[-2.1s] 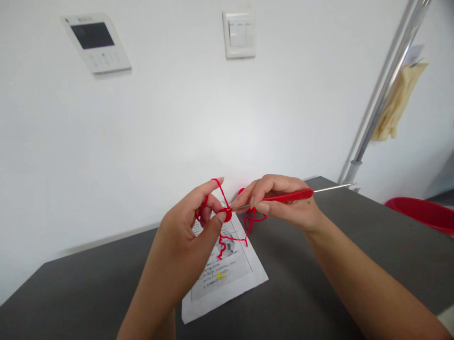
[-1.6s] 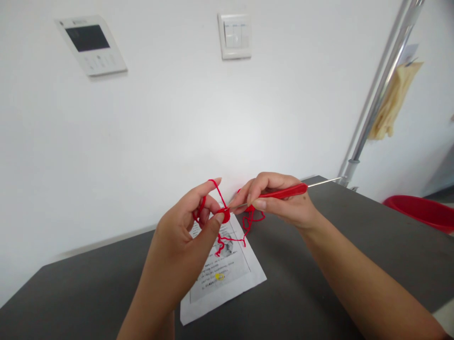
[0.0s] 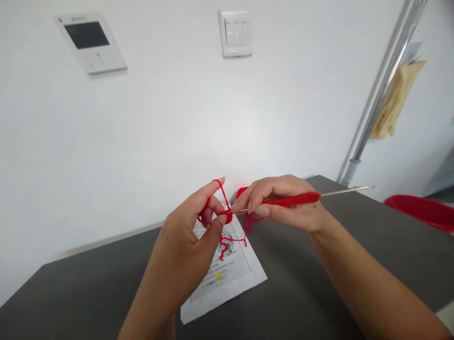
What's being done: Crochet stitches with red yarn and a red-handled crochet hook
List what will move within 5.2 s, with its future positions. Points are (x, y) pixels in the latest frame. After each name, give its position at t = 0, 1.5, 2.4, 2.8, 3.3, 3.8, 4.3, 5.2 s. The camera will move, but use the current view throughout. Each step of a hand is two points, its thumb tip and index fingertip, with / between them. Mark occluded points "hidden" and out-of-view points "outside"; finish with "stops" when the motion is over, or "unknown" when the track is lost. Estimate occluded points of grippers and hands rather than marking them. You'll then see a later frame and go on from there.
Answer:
red-handled crochet hook: (294, 200) (282, 210) (280, 211) (277, 208) (278, 200) (276, 194) (276, 196) (274, 201)
red yarn crochet piece: (227, 216) (224, 207) (227, 205) (228, 202) (232, 204) (234, 201) (231, 200) (229, 201)
left hand: (222, 212)/(223, 181) (227, 204)/(217, 177) (230, 204)/(227, 194) (233, 205)/(229, 208) (234, 200)/(233, 202) (234, 197)/(232, 197) (223, 188)/(227, 183) (233, 197)/(223, 179)
right hand: (252, 211)/(249, 217) (242, 214)/(235, 216) (238, 206)/(229, 209) (231, 203)/(240, 203) (230, 207)/(244, 197) (233, 199)/(245, 193) (229, 201)/(243, 193) (228, 202)/(242, 197)

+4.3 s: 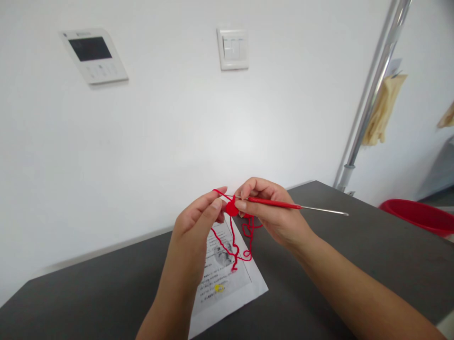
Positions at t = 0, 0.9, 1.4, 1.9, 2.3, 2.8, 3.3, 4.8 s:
red-handled crochet hook: (276, 204) (274, 209) (271, 231) (268, 231) (273, 213) (280, 207) (286, 210) (274, 230)
red yarn crochet piece: (231, 209) (229, 209) (225, 212) (220, 216) (220, 218) (222, 221) (222, 220) (221, 214)
left hand: (223, 196)/(227, 191) (233, 205)/(223, 187) (228, 207)/(212, 182) (225, 210)/(208, 181) (223, 214)/(209, 183) (221, 216)/(210, 185) (220, 215)/(209, 185) (221, 210)/(203, 177)
right hand: (230, 210)/(243, 201) (229, 211)/(242, 206) (240, 217)/(232, 221) (236, 224)/(227, 225) (242, 219)/(236, 220) (250, 217)/(245, 221) (248, 216)/(246, 225) (237, 227)/(230, 228)

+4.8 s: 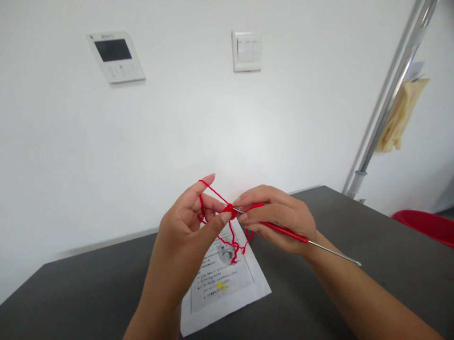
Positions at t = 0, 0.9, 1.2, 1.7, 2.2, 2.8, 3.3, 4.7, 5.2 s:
red-handled crochet hook: (284, 230) (285, 234) (289, 234) (284, 235) (262, 244) (262, 245) (262, 245) (270, 198) (273, 219)
left hand: (231, 208)/(213, 176) (231, 208)/(212, 173) (236, 209)/(217, 177) (237, 207)/(219, 176) (235, 202)/(216, 169) (229, 204)/(220, 170) (228, 206)/(218, 170) (233, 211)/(230, 187) (236, 219)/(233, 191)
right hand: (246, 225)/(239, 226) (246, 226)/(239, 226) (249, 228)/(241, 227) (245, 228)/(237, 226) (237, 221)/(229, 221) (234, 222)/(226, 220) (232, 222)/(227, 221) (251, 198)/(248, 203) (239, 219)/(234, 219)

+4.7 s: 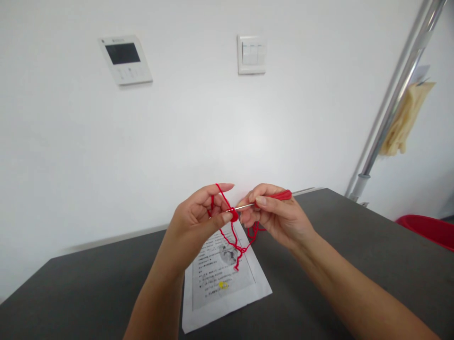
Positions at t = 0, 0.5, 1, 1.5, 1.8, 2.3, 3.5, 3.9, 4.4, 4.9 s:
red-handled crochet hook: (274, 198) (276, 219) (276, 220) (277, 217) (282, 219) (287, 214) (292, 213) (287, 220) (287, 221) (293, 216)
left hand: (237, 211)/(234, 187) (239, 219)/(237, 192) (235, 214)/(231, 180) (238, 213)/(235, 184) (244, 218)/(242, 193) (241, 213)/(238, 185) (236, 211)/(232, 183) (241, 211)/(223, 173) (243, 215)/(224, 173) (240, 213)/(230, 180)
right hand: (255, 198)/(252, 203) (243, 219)/(238, 218) (241, 223)/(236, 221) (245, 219)/(241, 217) (249, 220)/(241, 219) (254, 221)/(248, 221) (264, 219)/(259, 215) (249, 222)/(244, 220) (250, 223)/(243, 221) (255, 218)/(251, 216)

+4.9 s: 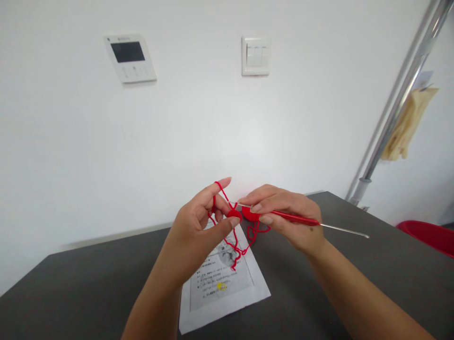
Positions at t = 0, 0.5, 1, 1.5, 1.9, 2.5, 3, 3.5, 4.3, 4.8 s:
red-handled crochet hook: (294, 218) (295, 219) (278, 215) (277, 216) (276, 218) (279, 219) (282, 218) (280, 222) (281, 225) (283, 218)
red yarn crochet piece: (235, 215) (228, 210) (237, 213) (238, 213) (236, 219) (237, 220) (239, 215) (235, 218) (235, 216) (241, 205)
left hand: (240, 214)/(231, 180) (233, 208)/(219, 174) (238, 214)/(228, 179) (234, 203)/(227, 179) (233, 198)/(223, 178) (225, 193)/(215, 175) (239, 204)/(220, 175) (236, 199)/(214, 179) (234, 197)/(213, 185) (241, 203)/(217, 177)
right hand: (255, 219)/(251, 217) (258, 220)/(254, 222) (240, 210)/(245, 209) (239, 217)/(247, 211) (239, 219)/(244, 213) (240, 219)/(245, 215) (242, 214)/(248, 212) (238, 218)/(247, 214) (236, 219)/(246, 213) (245, 206)/(248, 205)

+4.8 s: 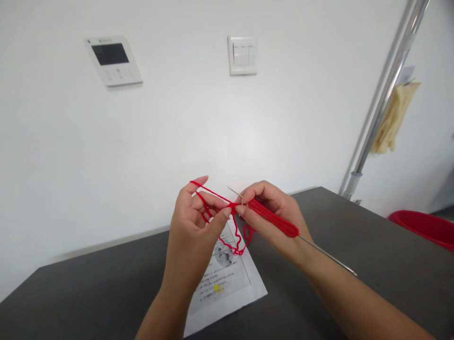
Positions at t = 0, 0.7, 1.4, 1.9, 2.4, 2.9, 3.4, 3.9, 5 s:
red-handled crochet hook: (274, 218) (266, 223) (272, 212) (291, 212) (297, 215) (296, 215) (296, 216) (296, 216) (279, 239)
right hand: (236, 207)/(240, 206) (235, 209)/(235, 208) (235, 210)/(239, 206) (249, 195)/(249, 207) (254, 198)/(256, 219) (255, 198)/(256, 218) (254, 199)/(257, 220) (255, 198)/(256, 219) (239, 226)/(240, 233)

